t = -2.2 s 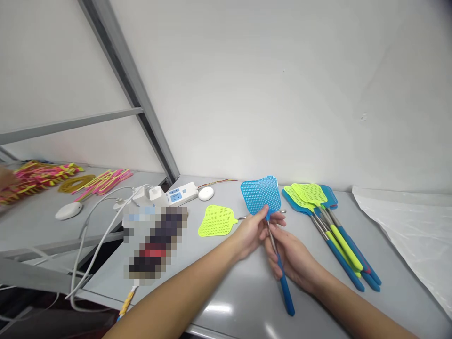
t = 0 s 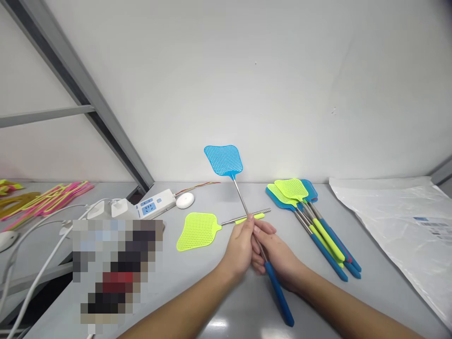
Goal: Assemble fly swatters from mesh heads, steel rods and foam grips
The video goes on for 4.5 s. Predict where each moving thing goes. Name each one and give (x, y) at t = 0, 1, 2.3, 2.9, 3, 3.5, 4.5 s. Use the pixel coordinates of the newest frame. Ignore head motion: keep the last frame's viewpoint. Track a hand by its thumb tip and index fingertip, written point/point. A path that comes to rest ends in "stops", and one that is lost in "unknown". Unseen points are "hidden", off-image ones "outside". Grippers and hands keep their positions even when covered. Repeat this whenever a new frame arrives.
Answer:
blue telescopic fly swatter: (249, 219) (239, 209) (207, 181) (180, 148) (178, 145) (191, 142) (186, 114)
left hand: (256, 214)/(270, 231) (250, 215)/(260, 235) (224, 196)/(234, 218) (177, 129)/(193, 158) (172, 126)/(192, 155) (230, 199)/(245, 222) (234, 191)/(244, 217)
right hand: (253, 225)/(256, 249) (251, 233)/(260, 260) (245, 245)/(256, 272) (247, 248)/(260, 274) (247, 250)/(261, 277) (251, 242)/(265, 270) (252, 249)/(261, 270)

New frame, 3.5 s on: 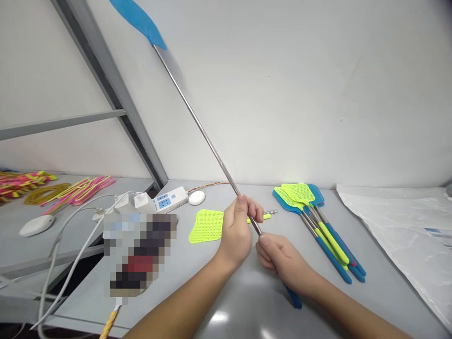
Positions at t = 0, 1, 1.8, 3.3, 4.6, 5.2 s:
blue telescopic fly swatter: (210, 145) (209, 121) (189, 123) (162, 144) (191, 151) (179, 175)
left hand: (243, 195)/(255, 217) (248, 188)/(255, 212) (258, 216)/(269, 227) (220, 189)/(230, 207) (253, 209)/(257, 229) (219, 193)/(231, 210)
right hand: (260, 236)/(272, 263) (260, 242)/(268, 262) (262, 238)/(265, 249) (262, 240)/(276, 251) stops

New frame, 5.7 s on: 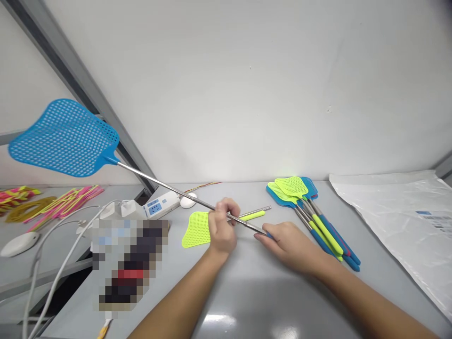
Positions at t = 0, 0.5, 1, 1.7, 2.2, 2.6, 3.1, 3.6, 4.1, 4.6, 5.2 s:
blue telescopic fly swatter: (177, 191) (207, 205) (215, 211) (228, 216) (233, 221) (253, 222) (256, 209) (314, 198) (310, 206) stops
steel telescopic rod: (251, 212) (251, 212) (251, 212) (251, 212) (251, 212) (251, 212) (251, 212) (251, 212) (251, 212) (251, 212) (238, 215)
neon green foam grip: (252, 216) (252, 216) (252, 216) (252, 216) (252, 216) (252, 216) (252, 216) (252, 216) (252, 216) (252, 216) (241, 218)
left hand: (216, 202)/(235, 218) (219, 202)/(236, 220) (169, 192)/(197, 198) (193, 196)/(218, 196) (210, 201)/(227, 216) (245, 210)/(255, 220) (252, 211)/(259, 221) (262, 219)/(261, 229) (251, 211)/(251, 209) (243, 222)/(241, 219) (239, 222)/(234, 218)
right hand: (258, 236)/(271, 245) (261, 233)/(274, 241) (263, 231)/(278, 240) (259, 237)/(268, 243) (254, 240)/(264, 251) (256, 234)/(253, 234) (264, 215)/(255, 228) (316, 201)/(319, 205) (306, 209)/(314, 208) (246, 223)/(243, 216) (248, 221)/(248, 217)

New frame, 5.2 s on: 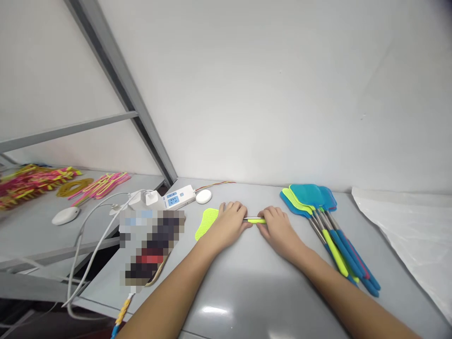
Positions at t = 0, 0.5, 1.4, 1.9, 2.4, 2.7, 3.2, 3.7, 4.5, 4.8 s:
steel telescopic rod: (252, 218) (253, 215) (253, 207) (256, 207) (269, 209) (275, 207) (303, 216) (288, 201) (271, 212) (271, 205)
neon green foam grip: (256, 221) (259, 224) (263, 214) (269, 222) (276, 222) (274, 221) (258, 225) (258, 244) (255, 232) (256, 230)
left hand: (251, 223)/(246, 219) (258, 223)/(256, 209) (267, 219)/(259, 226) (268, 220)/(262, 219) (269, 221)/(271, 218) (258, 212)/(258, 212) (267, 217)/(258, 227) (279, 239)/(258, 245) (269, 232)/(277, 227) (270, 230)/(271, 236)
right hand: (259, 223)/(259, 220) (264, 224)/(268, 229) (258, 222)/(259, 224) (262, 222)/(264, 223) (264, 222)/(273, 223) (260, 220)/(276, 222) (300, 197)/(302, 222) (277, 180)/(285, 212) (251, 211)/(248, 228) (254, 211)/(245, 217)

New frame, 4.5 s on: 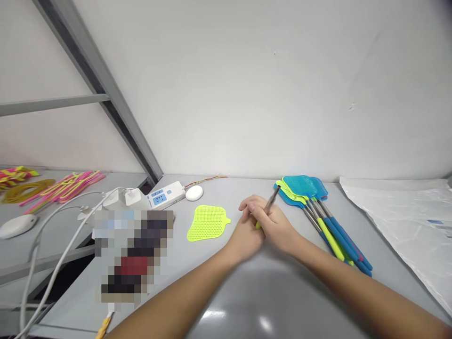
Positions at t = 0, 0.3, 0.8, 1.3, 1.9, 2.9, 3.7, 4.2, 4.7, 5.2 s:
steel telescopic rod: (268, 204) (267, 198) (225, 185) (223, 183) (230, 187) (222, 189) (243, 194) (240, 197) (237, 196) (244, 207)
neon green foam grip: (258, 225) (256, 223) (237, 215) (233, 208) (242, 214) (240, 221) (250, 221) (249, 219) (248, 222) (268, 215)
left hand: (268, 225)/(275, 220) (268, 223)/(270, 229) (244, 195)/(245, 214) (243, 193)/(243, 210) (248, 197)/(251, 215) (225, 189)/(234, 203) (249, 199)/(255, 215) (249, 201)/(255, 215) (245, 201)/(257, 213) (241, 204)/(253, 205)
right hand: (249, 204)/(246, 223) (251, 204)/(242, 212) (241, 233)/(244, 205) (238, 233)/(243, 232) (241, 226)/(242, 231) (239, 234)/(253, 239) (242, 229)/(239, 229) (242, 230)/(237, 227) (247, 227)/(250, 236) (260, 218)/(265, 223)

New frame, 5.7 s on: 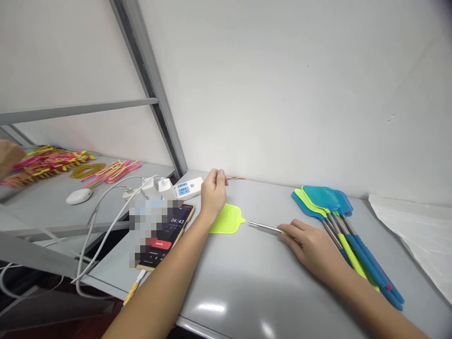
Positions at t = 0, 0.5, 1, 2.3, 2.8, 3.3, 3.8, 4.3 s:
neon green mesh swatter head: (227, 218) (226, 223) (224, 224) (239, 212) (244, 210) (242, 184) (246, 182) (249, 183)
steel telescopic rod: (267, 227) (263, 229) (260, 234) (273, 220) (276, 219) (274, 213) (271, 218) (272, 219)
neon green foam grip: (286, 234) (281, 235) (279, 239) hidden hidden (287, 228) (282, 235) hidden
left hand: (226, 173)/(230, 184) (251, 201)/(245, 211) (255, 203)/(247, 216) (241, 192)/(236, 196) (246, 189)/(242, 192) (244, 185)/(251, 184) (254, 188)/(261, 192) (258, 191)/(267, 198)
right hand: (285, 234)/(278, 230) (281, 236)/(274, 233) (278, 241)/(272, 238) (293, 229)/(287, 225) (295, 228)/(289, 224) (286, 228)/(281, 228) (279, 233)/(278, 247) (278, 231)/(276, 247)

